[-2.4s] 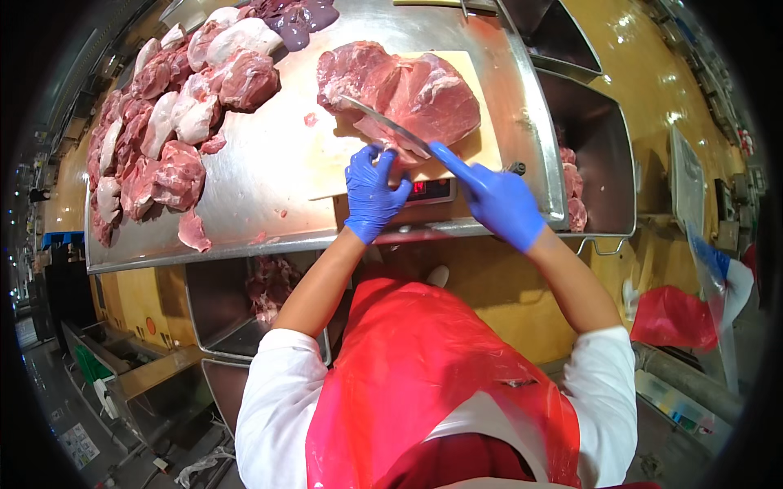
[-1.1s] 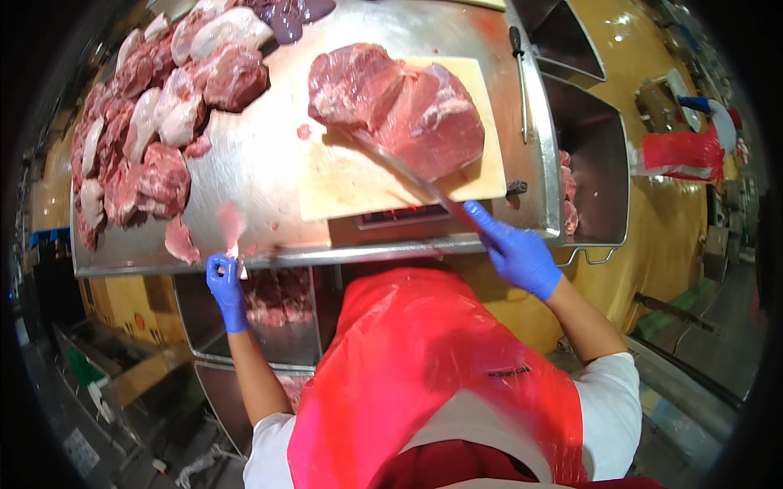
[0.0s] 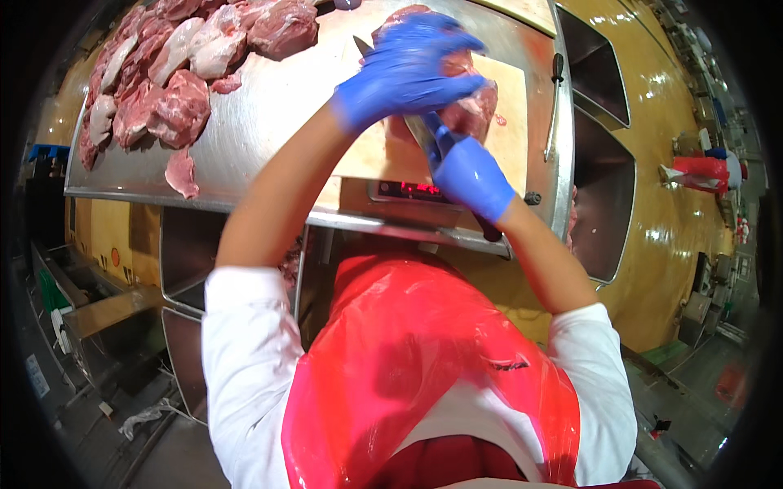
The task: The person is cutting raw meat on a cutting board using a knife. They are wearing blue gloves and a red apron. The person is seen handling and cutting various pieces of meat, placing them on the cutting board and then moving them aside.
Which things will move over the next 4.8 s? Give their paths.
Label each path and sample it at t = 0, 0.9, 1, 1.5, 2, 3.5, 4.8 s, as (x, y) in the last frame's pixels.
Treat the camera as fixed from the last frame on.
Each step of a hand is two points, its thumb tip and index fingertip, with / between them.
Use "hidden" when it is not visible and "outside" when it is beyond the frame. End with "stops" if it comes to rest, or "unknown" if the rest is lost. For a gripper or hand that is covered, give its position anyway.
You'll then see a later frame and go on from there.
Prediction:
large black-handled knife: (418, 128) (431, 131) (456, 126) (444, 83) (485, 87) (483, 44) (527, 141)
large lean chunk of pork: (440, 86) (439, 84) (439, 84) (439, 84) (422, 83) (426, 82) (460, 85)
small fatty meat trimming: hidden (428, 131) (447, 112) hidden hidden hidden hidden
left hand: (476, 78)/(477, 44) (352, 79)/(350, 59) (318, 128)/(309, 110) (227, 174)/(203, 159) (383, 63)/(386, 60) (370, 84)/(363, 65) (430, 135)/(432, 107)
right hand: (434, 151)/(423, 108) (465, 192)/(459, 140) (472, 174)/(479, 124) (450, 106)/(459, 56) (470, 96)/(481, 85) (480, 38)/(459, 38) (548, 189)/(550, 144)

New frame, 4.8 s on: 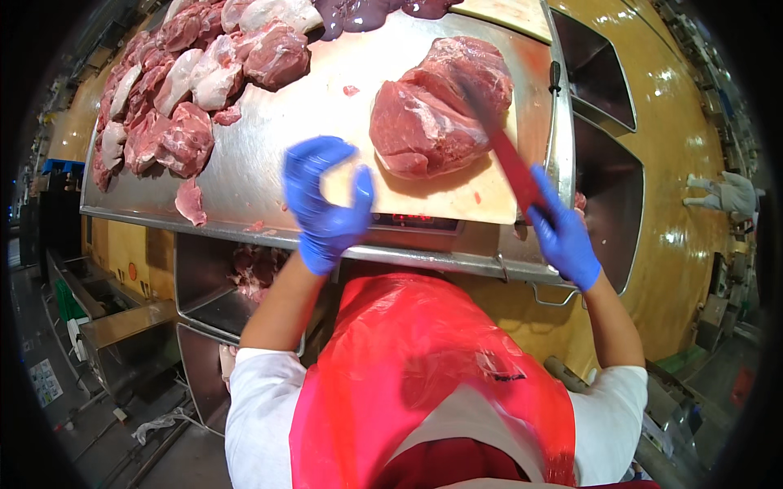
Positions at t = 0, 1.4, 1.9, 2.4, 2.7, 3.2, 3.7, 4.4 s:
large black-handled knife: (508, 159) (419, 131) (460, 202) (388, 127) (408, 167) (426, 159) (231, 247) (503, 24)
flat pink meat slice: hidden (389, 174) (343, 155) (338, 172) (338, 172) (339, 156) hidden hidden
small pink meat trimming: hidden hidden hidden hidden hidden (404, 102) (196, 233) hidden
left hand: (397, 169)/(393, 144) (381, 175)/(372, 178) (329, 157)/(322, 165) (464, 107)/(472, 73) (463, 151)/(473, 122) (356, 166)/(344, 140) (180, 262)/(173, 250) (231, 222)/(215, 213)
right hand: (535, 207)/(532, 161) (452, 183)/(442, 130) (528, 253)/(488, 214) (399, 149)/(393, 109) (447, 224)/(427, 175) (449, 220)/(453, 164) (277, 261)/(241, 230) (482, 12)/(490, 23)

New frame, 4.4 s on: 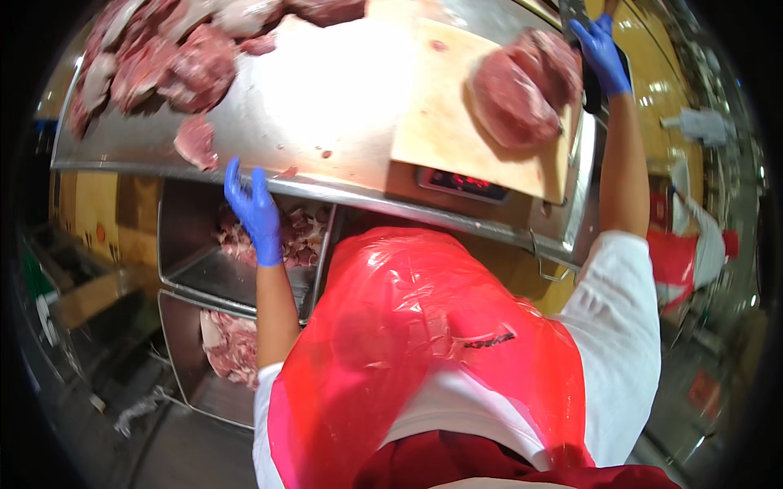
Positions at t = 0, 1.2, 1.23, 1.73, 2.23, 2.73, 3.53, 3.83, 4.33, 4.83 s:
large black-handled knife: (581, 37) (545, 68) (553, 79) (584, 144) (577, 153) (543, 74) (498, 130) (479, 105) (536, 152) (460, 116)
large lean chunk of pork: (524, 89) (481, 87) (489, 87) (513, 104) (513, 104) (497, 93) (492, 99) (495, 102) (489, 103) (486, 102)
left hand: (260, 169)/(235, 159) (460, 30)/(467, 27) (459, 31)/(465, 27) outside outside (483, 31)/(484, 28) (519, 98)/(527, 69) (515, 103)/(529, 79) (515, 99)/(529, 84) (516, 103)/(526, 88)
right hand: (568, 21)/(569, 31) (545, 78)/(535, 75) (551, 87)/(542, 82) (571, 164)/(564, 162) (582, 148)/(572, 148) (549, 75)/(533, 73) (528, 174)/(526, 141) (513, 143)/(498, 114) (584, 171)/(561, 154) (507, 158)/(492, 139)

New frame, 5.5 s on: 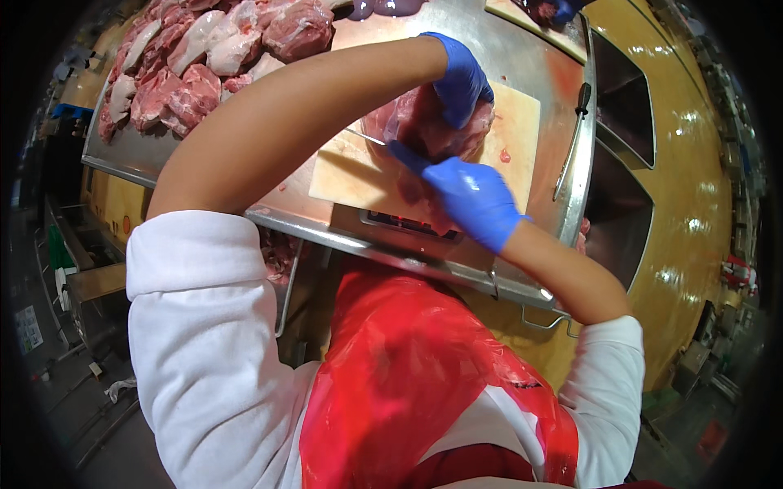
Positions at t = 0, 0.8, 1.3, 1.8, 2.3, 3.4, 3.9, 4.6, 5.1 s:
large black-handled knife: (382, 144) (530, 174) (442, 179) (473, 130) (434, 67) (574, 219) (528, 164) (539, 102) (491, 92)
large lean chunk of pork: (428, 125) (427, 118) (427, 118) (427, 118) (408, 112) (450, 126) (450, 126) (450, 126) (458, 142)
red meat trimming: (414, 188) (451, 205) (412, 196) hidden hidden hidden hidden hidden hidden
left hand: (454, 121)/(483, 110) (455, 215)/(441, 193) (406, 197)/(397, 196) (267, 212)/(243, 188) (366, 66)/(393, 59) (290, 45)/(298, 29) (339, 39)/(354, 31) (427, 41)/(430, 35) (447, 95)/(445, 77)
right hand: (450, 184)/(403, 158) (560, 220)/(559, 191) (494, 205)/(458, 185) (486, 168)/(484, 128) (424, 50)/(437, 26) (575, 212)/(572, 207) (530, 155)/(515, 153) (532, 96)/(526, 103) (493, 84)/(470, 82)

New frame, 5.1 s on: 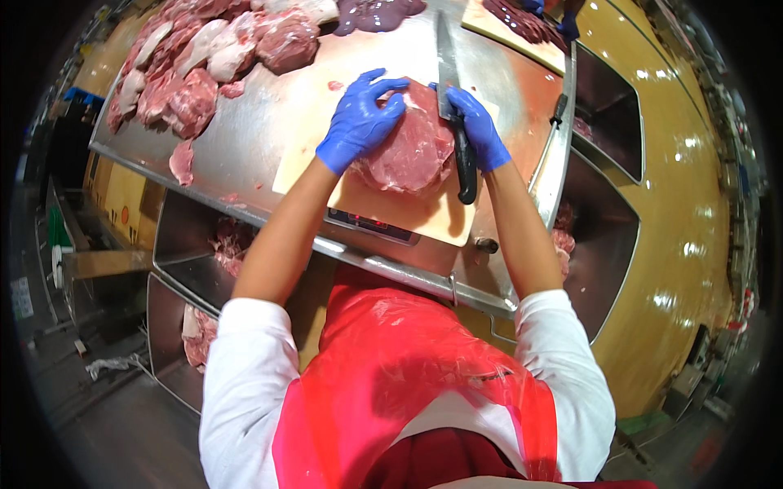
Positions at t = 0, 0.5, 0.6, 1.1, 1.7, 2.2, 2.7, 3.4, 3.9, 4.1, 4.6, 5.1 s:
large black-handled knife: (451, 98) (532, 207) (490, 257) (401, 164) (483, 246) (372, 133) (359, 153) (363, 157) (552, 230) (541, 172) (452, 114) (555, 193)
large lean chunk of pork: (407, 141) (402, 144) (404, 143) (409, 137) (389, 140) (389, 140) (389, 140) (389, 140) (389, 140) (389, 140) (399, 136) (392, 135)
long thin meat strip: hidden hidden hidden hidden hidden (360, 161) (348, 163) (340, 178) (191, 206) hidden hidden hidden
left hand: (401, 99)/(401, 83) (433, 100)/(437, 71) (433, 100)/(439, 74) (437, 105)/(446, 80) (374, 107)/(351, 87) (356, 157)/(352, 159) (342, 156)/(335, 162) (311, 168)/(307, 170) (246, 229)/(228, 220) (359, 234)/(338, 208) (402, 111)/(391, 105) (220, 76)/(237, 60)
right hand: (452, 89)/(433, 89) (532, 223)/(529, 224) (508, 276)/(510, 266) (414, 184)/(400, 131) (510, 280)/(500, 240) (385, 165)/(388, 115) (411, 201)/(378, 158) (418, 195)/(385, 167) (563, 256)/(563, 248) (539, 200)/(536, 186) (448, 103)/(438, 103) (574, 147)/(558, 136)

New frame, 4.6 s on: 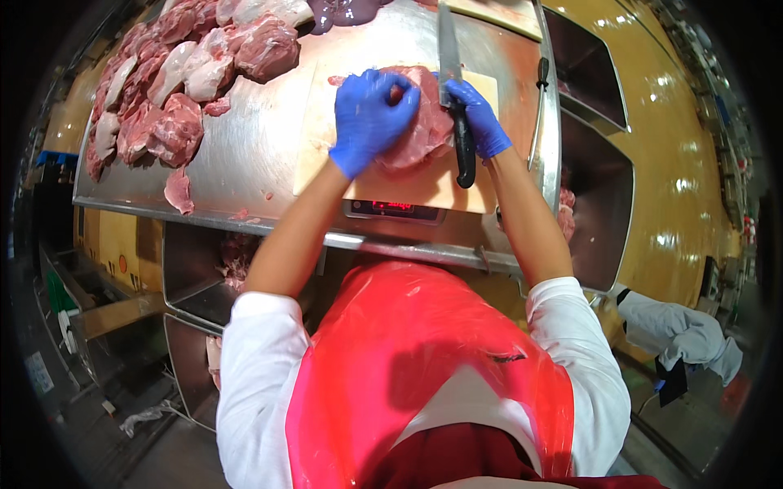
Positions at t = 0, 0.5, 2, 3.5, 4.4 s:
large black-handled knife: (454, 92) (563, 151) (597, 291) hidden (476, 140)
fat-marbled chunk of pork: (175, 130) (175, 130) (175, 130) (237, 159) (372, 134)
left hand: (413, 95)/(401, 91) (212, 89)/(224, 71) (550, 276)/(548, 263) (222, 174)/(231, 163) (298, 153)/(274, 130)
right hand: (449, 82)/(437, 84) (573, 106)/(556, 98) (594, 291)/(590, 286) (237, 135)/(256, 142) (444, 176)/(462, 144)

